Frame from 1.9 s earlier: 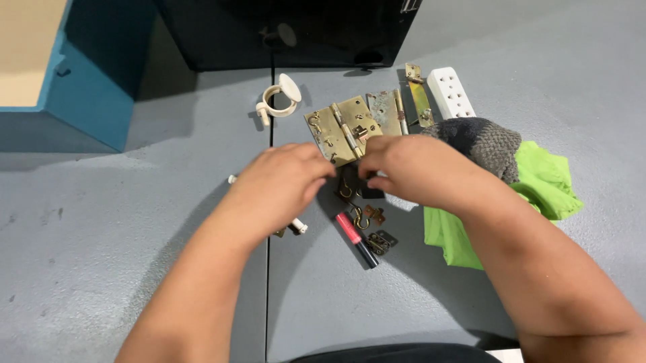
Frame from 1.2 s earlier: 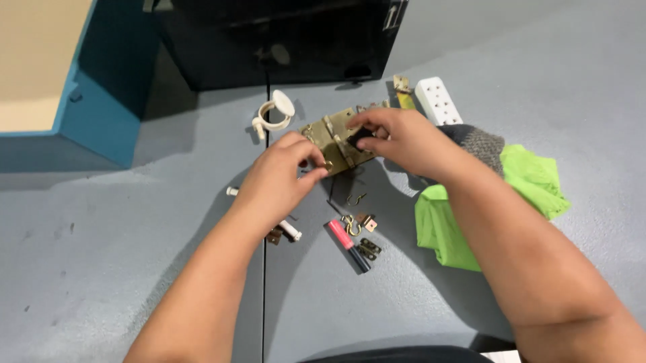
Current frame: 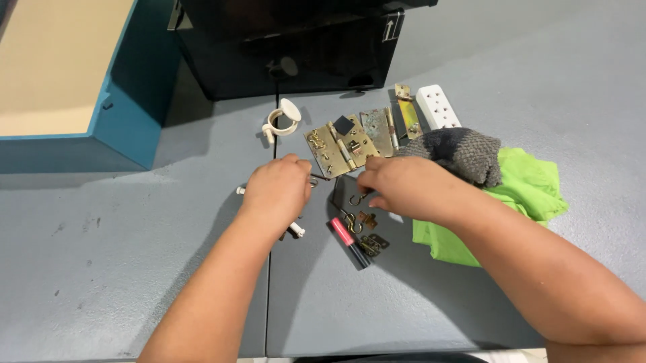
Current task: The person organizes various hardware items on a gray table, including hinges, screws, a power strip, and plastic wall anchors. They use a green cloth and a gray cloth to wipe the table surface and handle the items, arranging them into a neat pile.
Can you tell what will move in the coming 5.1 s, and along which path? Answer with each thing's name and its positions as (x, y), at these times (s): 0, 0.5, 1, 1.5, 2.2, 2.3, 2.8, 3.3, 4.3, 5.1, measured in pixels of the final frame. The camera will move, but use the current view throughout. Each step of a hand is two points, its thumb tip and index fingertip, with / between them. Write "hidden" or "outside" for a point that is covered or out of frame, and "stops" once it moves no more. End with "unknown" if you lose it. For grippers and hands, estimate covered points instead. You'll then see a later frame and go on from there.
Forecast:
small copper hinge: (367, 220) (367, 220) (367, 220) (367, 220) (367, 220) (367, 220) (367, 220) (367, 220) (367, 220) (384, 204)
brass screw hook: (352, 222) (352, 222) (352, 222) (352, 222) (364, 206) (362, 184) (399, 135) (401, 133) hidden hidden
small metal screw hook: (358, 198) (394, 138) (392, 123) hidden hidden hidden hidden hidden hidden hidden
small metal screw hook: (312, 183) (369, 114) (375, 121) (375, 121) hidden hidden hidden hidden hidden hidden
left hand: (302, 184)/(300, 178) (365, 121)/(356, 120) (381, 105)/(370, 105) (349, 213)/(351, 215) (357, 204)/(351, 197) (355, 184)/(349, 179) (356, 169)/(360, 169) (360, 216)/(364, 202) (403, 90)/(399, 52) (350, 199)/(354, 184)
right hand: (374, 209)/(368, 192) (398, 152)/(397, 145) (397, 128)/(399, 117) (386, 225)/(376, 204) (381, 209)/(374, 198) (376, 206)/(361, 187) (404, 142)/(401, 141) (408, 131)/(413, 130) (410, 86)/(414, 79) (397, 214)/(382, 192)

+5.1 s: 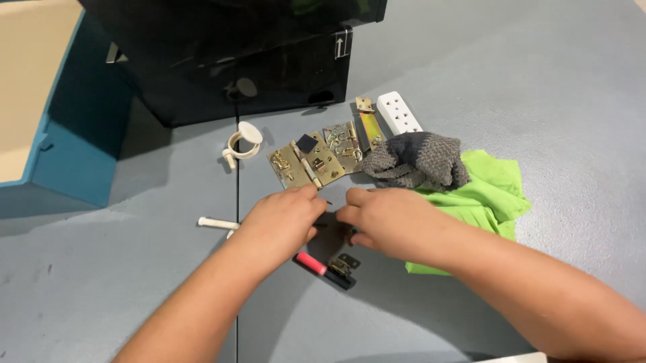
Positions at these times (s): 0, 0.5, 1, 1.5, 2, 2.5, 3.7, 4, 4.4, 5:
pink and black lip gloss tube: (324, 270) (324, 270) (324, 270) (324, 270) (324, 270) (324, 270) (405, 198) (320, 152) (289, 156) (292, 159)
small copper hinge: (348, 235) (375, 133) (355, 151) (350, 164) (350, 164) (350, 164) (350, 164) hidden hidden hidden
small brass cabinet hinge: (344, 264) (344, 264) (344, 264) (344, 264) (331, 227) (335, 210) (297, 127) (299, 166) (257, 145) (309, 147)
left hand: (311, 234)/(314, 217) (326, 153)/(320, 152) (340, 152)/(333, 155) (330, 218)/(330, 201) (323, 272)/(323, 241) (330, 219)/(327, 216) (292, 131)/(289, 117) (294, 168)/(294, 157) (249, 143)/(252, 133) (295, 151)/(295, 140)
right hand: (359, 246)/(343, 223) (379, 135)/(378, 125) (364, 152)/(362, 143) (370, 273)/(356, 240) (348, 227)/(343, 220) (354, 208)/(343, 197) (408, 205)/(381, 179) (323, 155)/(302, 124) (291, 164)/(282, 138) (304, 159)/(300, 139)

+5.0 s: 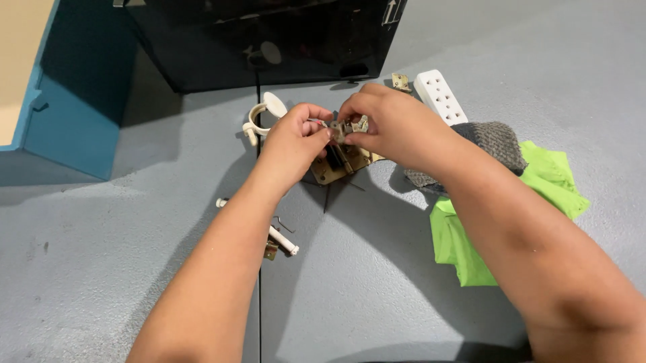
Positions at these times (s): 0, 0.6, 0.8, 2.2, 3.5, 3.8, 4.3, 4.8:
white plastic wall anchor: (222, 203) hidden hidden (388, 110) (378, 132) stops
white plastic wall anchor with collar: (283, 240) (283, 240) (283, 240) (398, 97) (383, 110) stops
small brass cabinet hinge: (348, 128) (349, 142) hidden hidden hidden (356, 130) stops
left hand: (331, 132)/(330, 120) (317, 113)/(316, 100) (316, 125)/(315, 112) (390, 122)/(374, 98) (270, 203)/(264, 200) (303, 155)/(297, 154) (337, 163)/(332, 157) (331, 120)/(329, 120)
right hand: (346, 143)/(343, 119) (360, 141)/(346, 124) (318, 215)/(308, 194) (406, 123)/(417, 123) (329, 201)/(330, 193) (390, 147)/(391, 149) (396, 134)/(398, 138) (369, 109)/(368, 109)

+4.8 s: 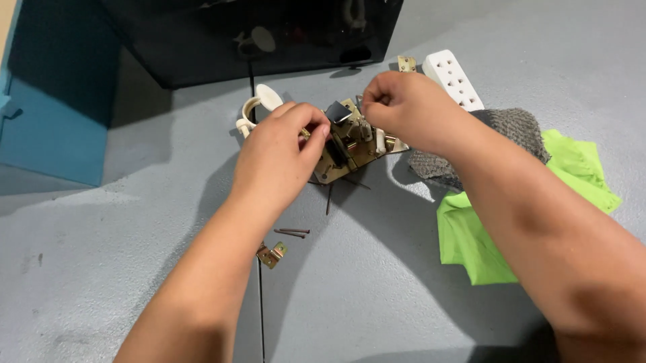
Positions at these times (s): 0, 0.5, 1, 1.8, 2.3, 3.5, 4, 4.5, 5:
long dark nail: (295, 231) (295, 231) (302, 207) (314, 173) hidden hidden hidden hidden hidden
left hand: (326, 128)/(324, 128) (291, 207)/(287, 204) (288, 253)/(290, 250) (307, 145)/(297, 156) (311, 156)/(297, 164) (302, 220)/(296, 214) (323, 155)/(313, 159) (310, 159)/(303, 158) (315, 212)/(312, 203)
right hand: (370, 112)/(369, 111) (331, 198)/(328, 182) (319, 198)/(324, 192) (368, 145)/(375, 141) (354, 139)/(368, 132) (357, 167)/(358, 157) (361, 147)/(365, 135) (362, 137)/(370, 122) (376, 184)/(363, 178)

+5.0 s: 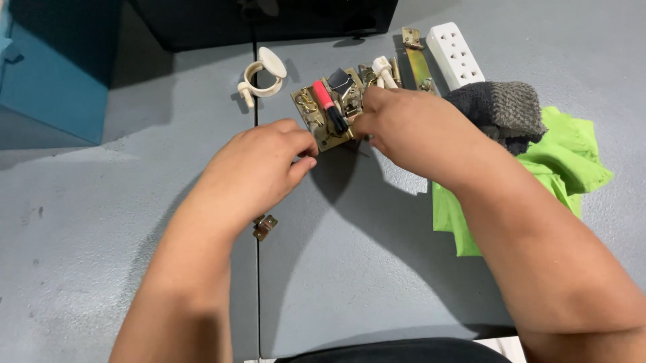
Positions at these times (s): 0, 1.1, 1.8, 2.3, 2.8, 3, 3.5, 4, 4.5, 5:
large brass hinge: (334, 110) (334, 110) (334, 110) (334, 110) (334, 110) (334, 110) (334, 110) (334, 110) (346, 113) (337, 145)
small brass offset bracket: (264, 227) (264, 227) (264, 227) (259, 220) (312, 87) (338, 74) (357, 100) (357, 100) (357, 100) hidden
left hand: (311, 164)/(308, 156) (335, 86)/(328, 82) (261, 203)/(266, 176) (249, 228)/(254, 215) (322, 97)/(317, 82) (346, 85)/(339, 70) (316, 79)/(317, 58) (320, 97)/(322, 87) (324, 96)/(320, 88) (302, 147)/(298, 139)
right hand: (373, 140)/(360, 133) (380, 107)/(375, 96) (329, 179)/(318, 164) (276, 245)/(284, 222) (408, 58)/(408, 61) (380, 57)/(396, 56) (402, 36)/(404, 36) (399, 140)/(394, 133) (389, 165)/(375, 135) (393, 175)/(378, 136)

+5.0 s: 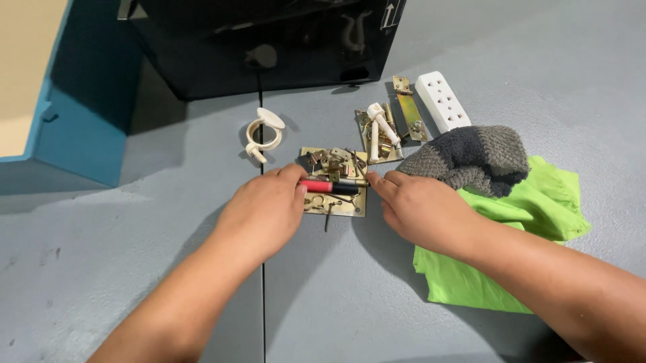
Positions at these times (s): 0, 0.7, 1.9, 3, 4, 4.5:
large brass hinge: (334, 182) (307, 242) (305, 232) stops
tarnished silver hinge: (380, 134) (380, 134) (378, 136) (292, 181) stops
green cloth: (502, 234) (502, 234) (502, 234) (502, 234) (502, 234) (464, 280)
gray knitted cloth: (464, 161) (464, 161) (464, 161) (464, 161) (464, 161) (441, 169)
left hand: (302, 185)/(299, 177) (274, 269)/(271, 252) (355, 111)/(362, 108) (272, 298)/(239, 223) (277, 287)/(262, 215) (437, 328)/(444, 248)
right hand: (387, 208)/(372, 172) (371, 249)/(344, 213) (419, 186)/(396, 157) (361, 196)/(333, 172) (396, 226)/(379, 178) (455, 206)/(471, 179)

